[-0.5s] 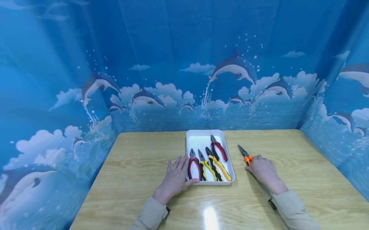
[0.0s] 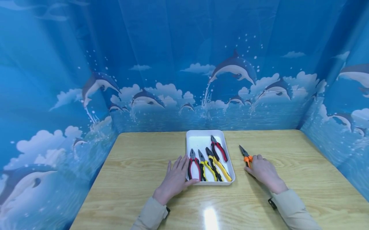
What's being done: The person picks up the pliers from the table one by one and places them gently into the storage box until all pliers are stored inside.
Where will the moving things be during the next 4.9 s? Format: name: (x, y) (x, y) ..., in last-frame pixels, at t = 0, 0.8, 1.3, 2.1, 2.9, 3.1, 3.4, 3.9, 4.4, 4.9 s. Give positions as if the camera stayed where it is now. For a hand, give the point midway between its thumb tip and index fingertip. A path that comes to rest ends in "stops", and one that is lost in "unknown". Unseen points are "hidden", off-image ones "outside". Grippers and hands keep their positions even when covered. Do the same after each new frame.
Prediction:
orange-handled needle-nose pliers: (248, 160) (247, 161) (244, 162) (244, 162) (243, 152) (241, 151) (238, 151) (228, 150) (218, 151) (210, 155)
right hand: (251, 166) (249, 167) (245, 169) (247, 169) (244, 159) (242, 159) (239, 157) (228, 156) (219, 155) (211, 158)

